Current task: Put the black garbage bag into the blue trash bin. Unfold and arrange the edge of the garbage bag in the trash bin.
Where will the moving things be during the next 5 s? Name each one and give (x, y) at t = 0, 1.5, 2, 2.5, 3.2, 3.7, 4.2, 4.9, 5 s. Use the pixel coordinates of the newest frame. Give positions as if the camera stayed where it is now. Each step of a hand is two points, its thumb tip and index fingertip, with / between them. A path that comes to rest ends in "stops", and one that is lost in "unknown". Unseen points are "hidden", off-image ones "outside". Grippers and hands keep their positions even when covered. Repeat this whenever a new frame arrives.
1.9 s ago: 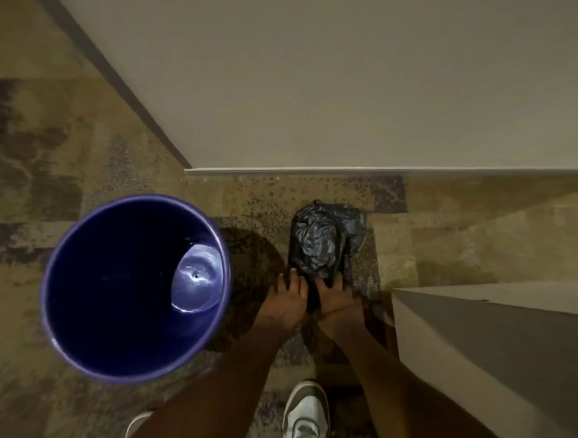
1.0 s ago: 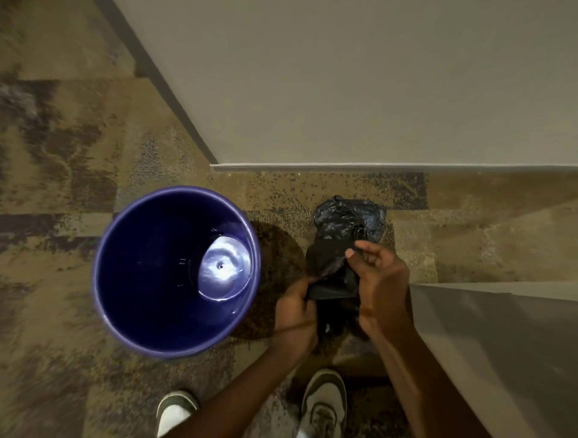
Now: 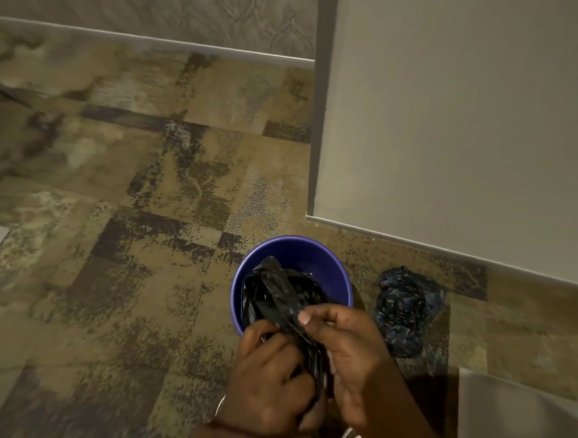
black garbage bag: (284, 303) (262, 290) (264, 303) (272, 316) (288, 286) (292, 281) (291, 283) (297, 276) (299, 279)
left hand: (320, 368)/(306, 383) (176, 231)/(162, 243) (231, 286)/(229, 236) (272, 257)/(277, 262) (302, 225)/(297, 232) (292, 238)/(278, 235) (291, 229)/(270, 237) (269, 248)/(248, 250) (265, 246)/(251, 253)
right hand: (295, 315)/(288, 319) (349, 308)/(349, 303) (333, 315)/(319, 306) (309, 300)/(320, 291) (327, 240)/(340, 253) (342, 258)/(345, 250) (347, 265)/(354, 282) (339, 298)/(354, 307) (350, 302)/(348, 307)

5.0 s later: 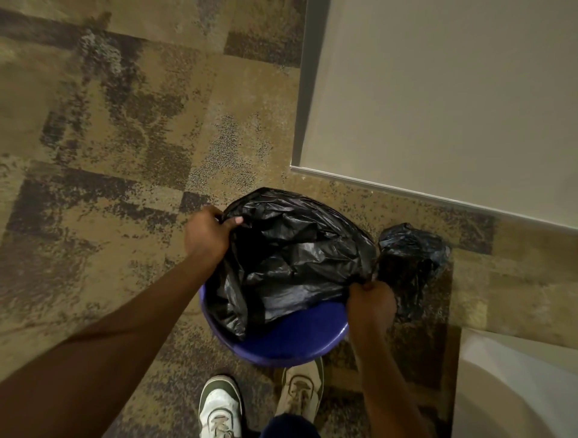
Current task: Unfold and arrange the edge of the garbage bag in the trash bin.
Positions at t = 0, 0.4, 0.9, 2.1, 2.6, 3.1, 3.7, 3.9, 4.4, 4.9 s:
black garbage bag: (289, 257) (293, 263) (293, 271) (287, 277) (282, 285) (282, 284) (286, 284) (285, 281) (282, 273) (284, 275)
left hand: (240, 216)/(221, 226) (217, 201)/(220, 210) (221, 201)/(212, 221) (249, 295)/(245, 301) (190, 311)/(204, 318) (179, 256)/(198, 265) (218, 230)/(213, 234) (209, 220)/(207, 226) (208, 199)/(206, 210) (240, 195)/(231, 206)
right hand: (358, 285)/(356, 293) (381, 292)/(384, 293) (363, 307)/(355, 309) (322, 350)/(315, 360) (299, 363)/(304, 358) (351, 325)/(347, 313) (370, 258)/(371, 260) (368, 249)/(367, 250) (354, 209)/(348, 221) (350, 201)/(354, 218)

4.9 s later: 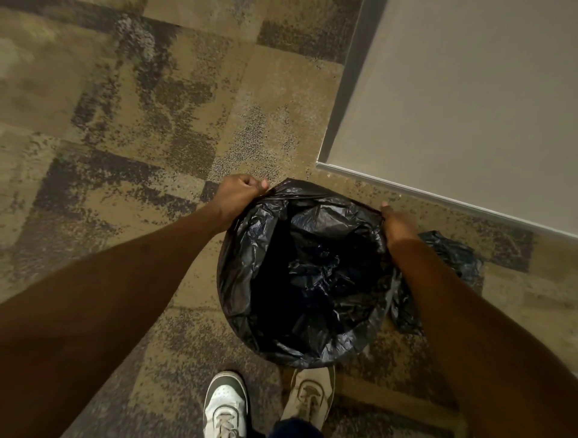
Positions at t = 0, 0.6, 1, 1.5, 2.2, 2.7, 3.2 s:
black garbage bag: (305, 274) (304, 276) (300, 281) (301, 281) (306, 276) (304, 278) (319, 285)
left hand: (267, 186)/(256, 197) (260, 190)/(258, 201) (230, 196)/(234, 215) (216, 310)/(223, 317) (263, 293)/(244, 255) (249, 280)/(240, 242) (274, 289)/(269, 250)
right hand: (382, 202)/(384, 220) (340, 196)/(346, 200) (390, 201)/(383, 225) (336, 367)/(337, 369) (297, 306)/(301, 292) (305, 282)/(304, 269) (347, 311)/(370, 281)

